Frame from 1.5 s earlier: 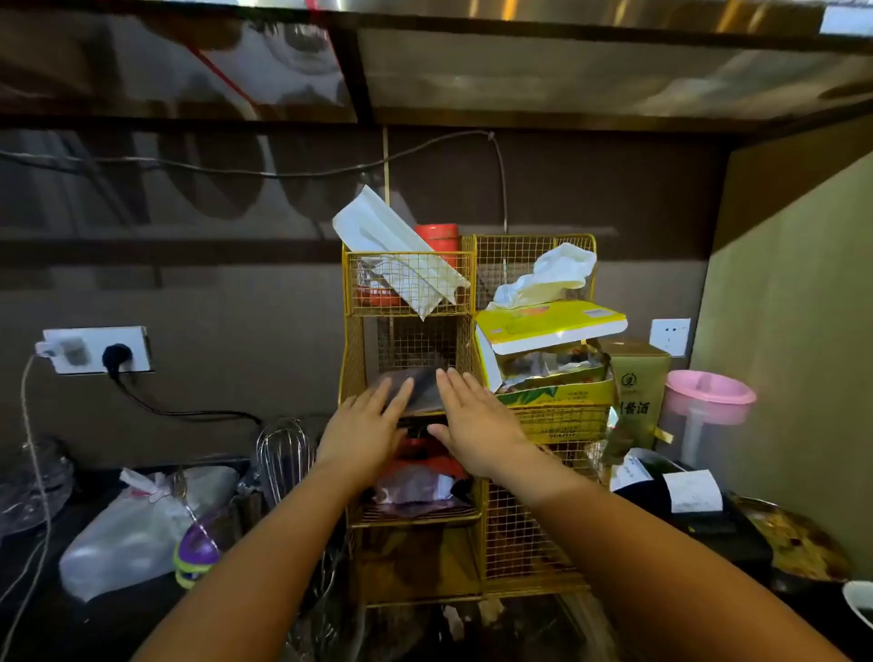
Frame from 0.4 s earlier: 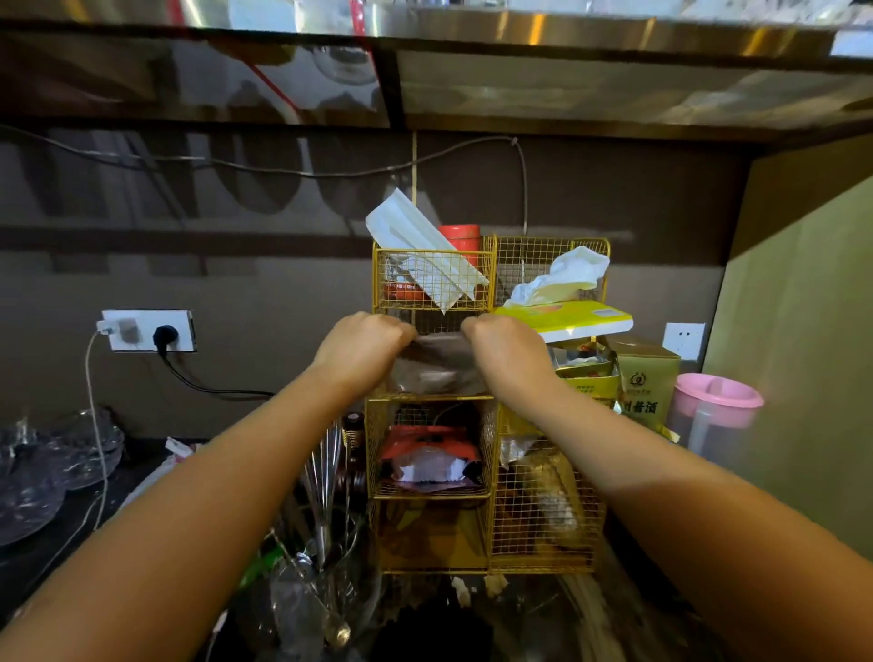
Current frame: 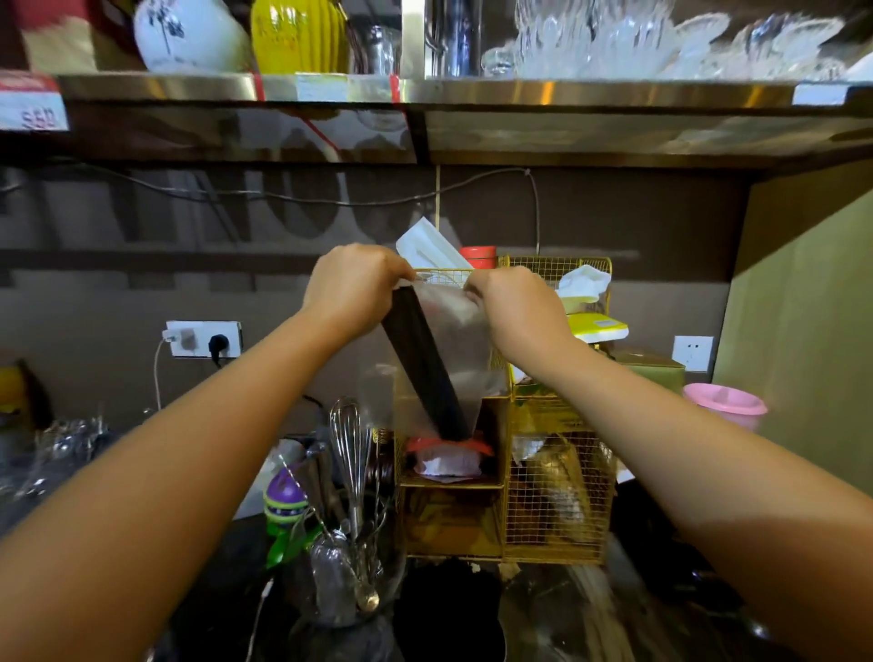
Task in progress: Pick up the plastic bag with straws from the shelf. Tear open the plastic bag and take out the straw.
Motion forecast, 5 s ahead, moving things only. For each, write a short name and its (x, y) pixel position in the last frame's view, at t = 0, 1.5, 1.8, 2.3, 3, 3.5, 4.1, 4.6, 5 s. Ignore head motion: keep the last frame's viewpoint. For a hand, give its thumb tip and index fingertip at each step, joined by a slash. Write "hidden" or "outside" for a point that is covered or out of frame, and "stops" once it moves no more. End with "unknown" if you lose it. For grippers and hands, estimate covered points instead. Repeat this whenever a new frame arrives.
clear plastic zip bag: (436, 358) outside outside outside outside outside outside outside outside
bundle of black straws: (426, 362) hidden hidden hidden hidden hidden hidden outside outside
left hand: (396, 275)/(416, 268) outside/(306, 643) outside outside outside outside outside outside outside
right hand: (482, 292)/(469, 291) outside outside outside outside outside outside outside outside

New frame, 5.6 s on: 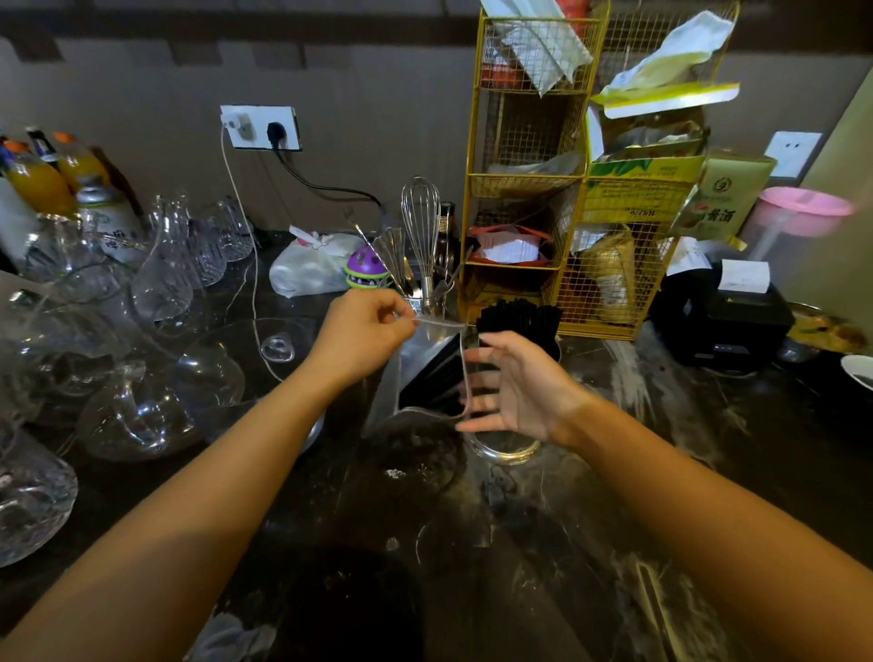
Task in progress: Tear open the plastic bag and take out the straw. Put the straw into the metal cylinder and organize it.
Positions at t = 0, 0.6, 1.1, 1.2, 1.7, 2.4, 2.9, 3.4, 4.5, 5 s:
clear plastic zip bag: (427, 375) (445, 400) (438, 335) (442, 329) (508, 267) (551, 237) (553, 235) (559, 216) (389, 192) (344, 330)
bundle of black straws: (436, 379) (431, 396) (427, 335) (430, 334) (495, 264) (533, 231) (525, 306) (526, 319) hidden hidden
left hand: (409, 318)/(418, 326) (471, 347)/(491, 319) (399, 321)/(408, 326) (416, 332)/(432, 334) (487, 285)/(497, 270) (526, 280)/(533, 266) (525, 261)/(538, 240) (519, 225)/(534, 214) (331, 199)/(347, 215) (303, 331)/(313, 349)
right hand: (471, 340)/(445, 361) (452, 371)/(417, 362) (466, 340)/(449, 293) (473, 322)/(454, 288) (504, 293)/(503, 269) (543, 289)/(550, 265) (546, 284)/(550, 256) (566, 242)/(562, 230) (412, 219)/(409, 215) (371, 318)/(380, 309)

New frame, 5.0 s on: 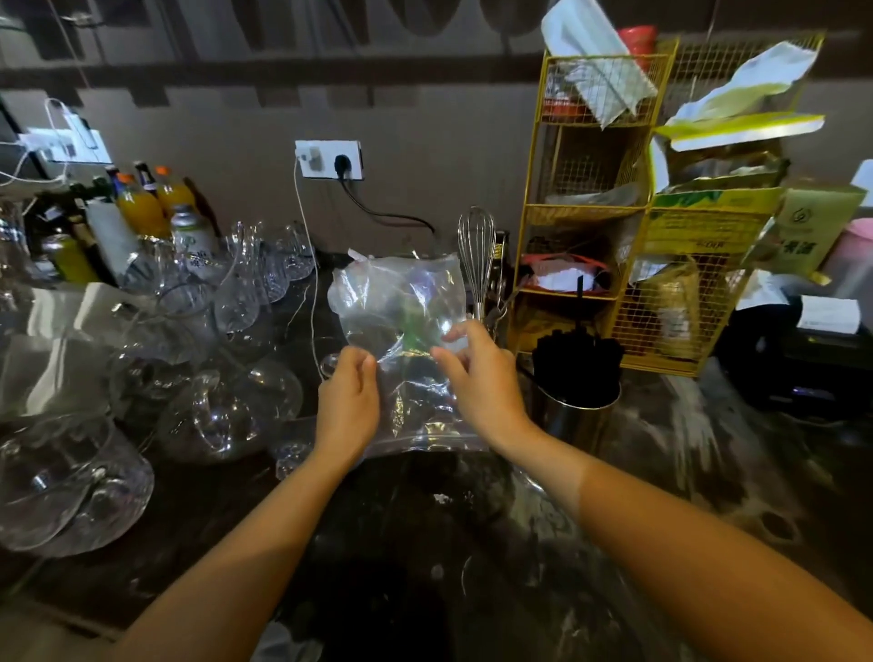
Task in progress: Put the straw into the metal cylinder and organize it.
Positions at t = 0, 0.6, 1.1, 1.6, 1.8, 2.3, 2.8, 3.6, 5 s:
clear plastic zip bag: (406, 355) (442, 500) (453, 495) (467, 493) (543, 385) stops
pair of black straws: hidden hidden hidden hidden hidden (580, 313) (567, 318) (576, 316) (631, 239)
left hand: (367, 353)/(374, 371) (413, 489)/(401, 455) (426, 507)/(416, 469) (431, 502)/(418, 465) (464, 458)/(452, 420) (547, 367)/(535, 333) (568, 326)/(556, 301) (595, 302)/(595, 309) (635, 208)/(647, 192)
right hand: (432, 344)/(440, 335) (463, 488)/(486, 433) (459, 528)/(476, 484) (461, 524)/(475, 480) (471, 486)/(474, 440) (588, 338)/(602, 301) (569, 336)/(562, 320) (575, 332)/(583, 320) (625, 234)/(626, 227)

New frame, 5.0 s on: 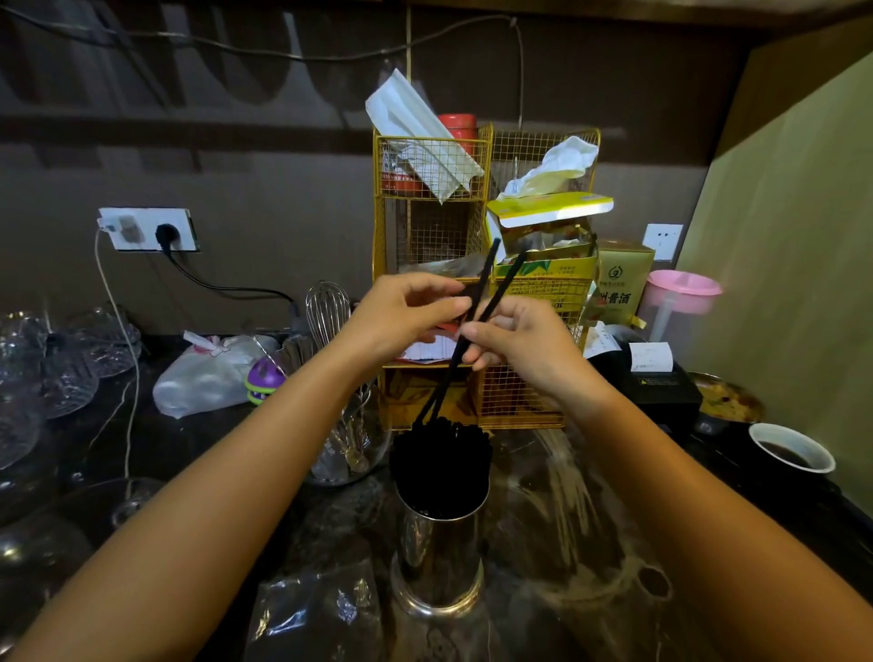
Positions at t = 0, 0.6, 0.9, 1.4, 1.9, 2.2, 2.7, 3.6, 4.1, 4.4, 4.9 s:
pair of black straws: (467, 332) (463, 326) (436, 311) (438, 352) (447, 419) hidden hidden hidden hidden hidden hidden
small bunch of black straws: hidden hidden hidden hidden hidden hidden hidden (440, 470) (458, 418) (464, 393) (518, 308)
left hand: (465, 300)/(473, 282) (442, 332)/(450, 314) (434, 290)/(449, 284) (448, 333)/(459, 328) (468, 424)/(464, 430) (459, 451)/(457, 445) (436, 434)/(448, 429) (439, 469)/(440, 464) (459, 402)/(461, 393) (476, 355)/(480, 345) (397, 344)/(411, 327)
right hand: (461, 326)/(459, 320) (481, 324)/(482, 322) (464, 332)/(449, 339) (461, 333)/(463, 297) (444, 401)/(436, 373) (452, 440)/(448, 419) (456, 446)/(451, 428) (434, 482)/(438, 466) (440, 415)/(438, 410) (451, 370)/(451, 367) (594, 259)/(592, 263)

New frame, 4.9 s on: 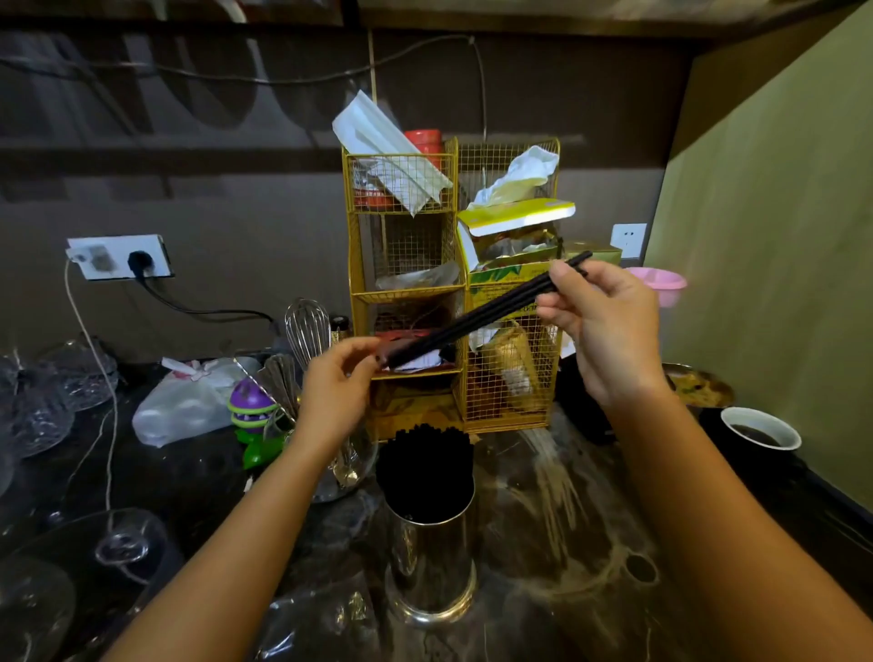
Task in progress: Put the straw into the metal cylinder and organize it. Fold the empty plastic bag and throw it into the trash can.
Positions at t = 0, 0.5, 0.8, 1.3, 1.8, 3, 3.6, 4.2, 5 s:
clear plastic zip bag: (316, 622) (316, 622) (316, 622) (316, 622) (316, 622) (316, 622) (316, 622) outside outside
small bunch of black straws: (487, 313) (406, 321) (409, 339) (435, 407) hidden hidden hidden hidden hidden
left hand: (375, 355)/(388, 338) (407, 310)/(421, 308) (414, 311)/(421, 302) (449, 416)/(452, 401) (442, 453)/(437, 414) (331, 499)/(309, 430) outside outside outside
right hand: (552, 262)/(550, 266) (486, 366)/(489, 366) (438, 415)/(439, 413) (423, 374)/(413, 328) (442, 464)/(426, 433) (327, 512)/(341, 427) outside/(363, 625) outside outside

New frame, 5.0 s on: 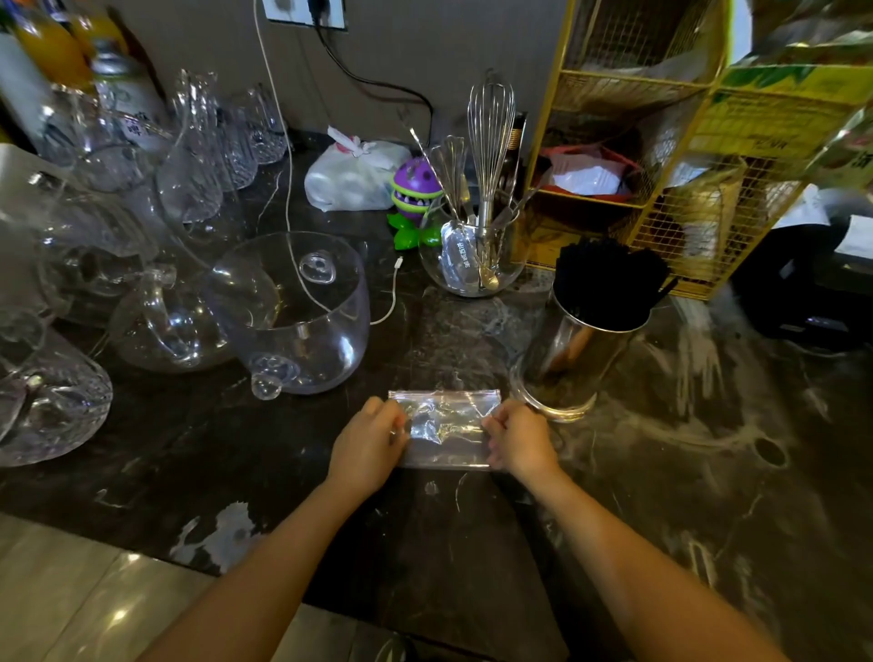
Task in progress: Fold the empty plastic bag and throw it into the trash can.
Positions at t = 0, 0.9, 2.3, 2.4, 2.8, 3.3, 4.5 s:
clear plastic zip bag: (445, 429) (446, 414) (441, 445) (448, 445) (569, 483) outside outside
left hand: (404, 432)/(402, 429) (426, 440)/(438, 435) (420, 441)/(436, 428) (428, 440)/(443, 434) (558, 475)/(564, 466) outside outside
right hand: (485, 418)/(488, 427) (488, 445)/(471, 431) (474, 441)/(480, 436) (482, 442)/(486, 439) (629, 494)/(628, 484) outside outside

